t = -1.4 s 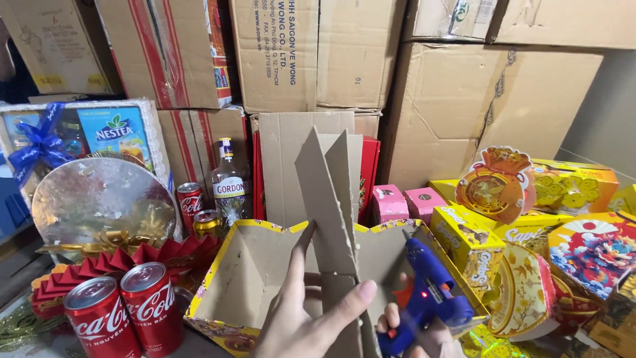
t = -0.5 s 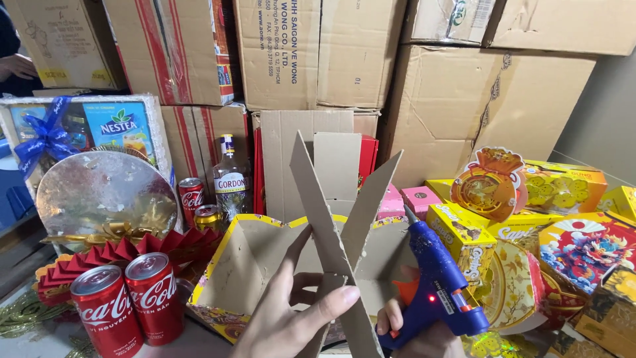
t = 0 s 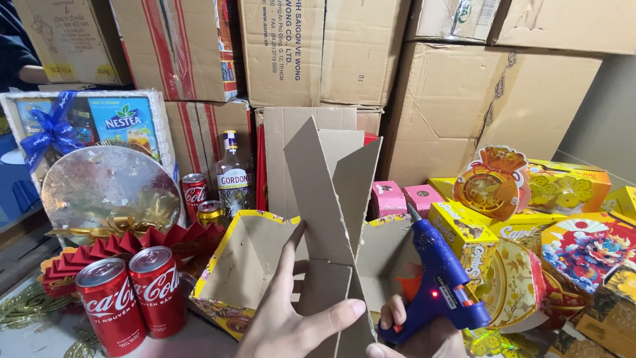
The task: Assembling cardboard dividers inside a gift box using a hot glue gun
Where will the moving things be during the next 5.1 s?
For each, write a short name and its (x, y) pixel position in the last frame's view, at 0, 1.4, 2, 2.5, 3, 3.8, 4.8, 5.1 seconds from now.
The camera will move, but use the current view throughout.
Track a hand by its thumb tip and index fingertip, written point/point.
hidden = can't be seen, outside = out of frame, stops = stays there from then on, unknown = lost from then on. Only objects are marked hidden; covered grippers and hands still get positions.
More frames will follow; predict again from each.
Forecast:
cross-shaped cardboard divider: (336, 254) (312, 204) (307, 173) (327, 201) (316, 202) (329, 214) (314, 205) (304, 194)
blue hot glue gun: (442, 278) (461, 278) (467, 279) (449, 278) (422, 243) (432, 253) (438, 243) (446, 244)
left hand: (355, 305)/(305, 220) (310, 196)/(307, 203) (324, 163)/(308, 161) (353, 207)/(312, 179) (349, 213)/(275, 171) (368, 226)/(288, 171) (342, 209)/(314, 185) (324, 198)/(295, 195)
right hand: (419, 314)/(408, 267) (442, 299)/(426, 273) (444, 302)/(429, 274) (396, 305)/(415, 273) (349, 274)/(389, 250) (365, 271)/(388, 259) (374, 261)/(393, 263) (389, 262)/(402, 261)

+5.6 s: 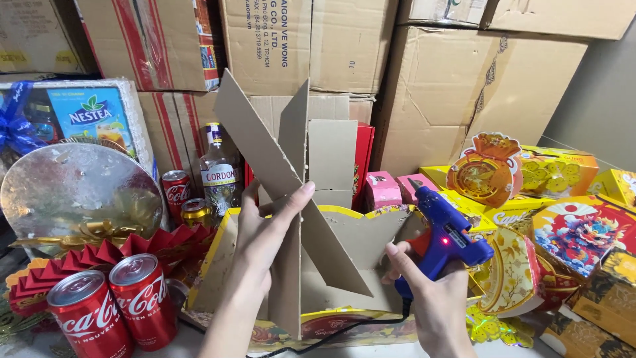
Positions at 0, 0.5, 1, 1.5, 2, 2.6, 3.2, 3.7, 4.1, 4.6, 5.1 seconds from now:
cross-shaped cardboard divider: (290, 194) (292, 192) (313, 201) (322, 210) (330, 207) (310, 196) (300, 199) (305, 203) (306, 204) (306, 204) (302, 200)
blue hot glue gun: (446, 229) (428, 240) (419, 240) (415, 251) (448, 250) (408, 260) (402, 260) stops
left hand: (307, 187)/(278, 173) (284, 187)/(283, 184) (308, 195)/(277, 171) (368, 219)/(281, 173) (363, 221)/(302, 195) (326, 202)/(276, 177) (319, 202)/(281, 178) (326, 206)/(288, 183) stops
right hand: (391, 246)/(408, 247) (398, 257)/(392, 248) (392, 254)/(381, 246) (383, 263)/(373, 256) (412, 259)/(402, 244) (386, 270)/(377, 265) (385, 272)/(379, 270) (386, 275)/(376, 269) (388, 275)/(375, 277) (390, 274)/(375, 268) (390, 276)/(376, 284)

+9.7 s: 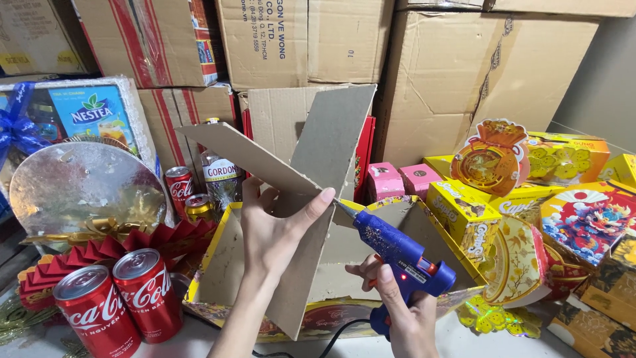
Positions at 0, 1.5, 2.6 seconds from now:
blue hot glue gun: (401, 256) (404, 254) (390, 266)
right hand: (382, 266)/(371, 282) (383, 263)/(372, 256) (365, 273)/(361, 265)

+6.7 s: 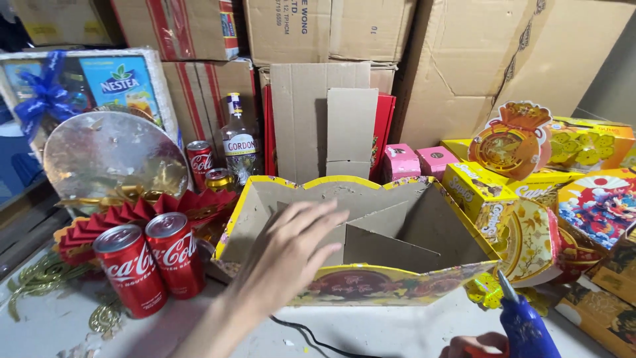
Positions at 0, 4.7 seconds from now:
blue hot glue gun: (527, 328) (397, 203)
left hand: (339, 247)/(343, 216) (373, 280)/(375, 295)
right hand: (503, 307)/(501, 293) (393, 198)/(385, 231)

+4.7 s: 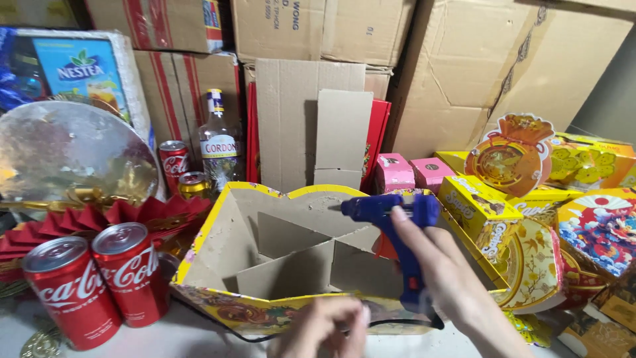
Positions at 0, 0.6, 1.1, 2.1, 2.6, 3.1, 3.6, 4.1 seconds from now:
blue hot glue gun: (397, 219) (406, 274) (412, 288) (479, 285) (466, 292) (453, 300) (432, 311) (436, 293)
left hand: (368, 308)/(370, 326) (371, 305)/(375, 259) (361, 294)/(363, 290) (369, 341)/(369, 331) (358, 344)/(334, 337) (381, 335)/(377, 324) (357, 292)/(355, 274) (329, 275)/(315, 272)
right hand: (394, 213)/(383, 251) (442, 267)/(389, 319) (454, 287)/(394, 319) (457, 316)/(443, 289) unknown

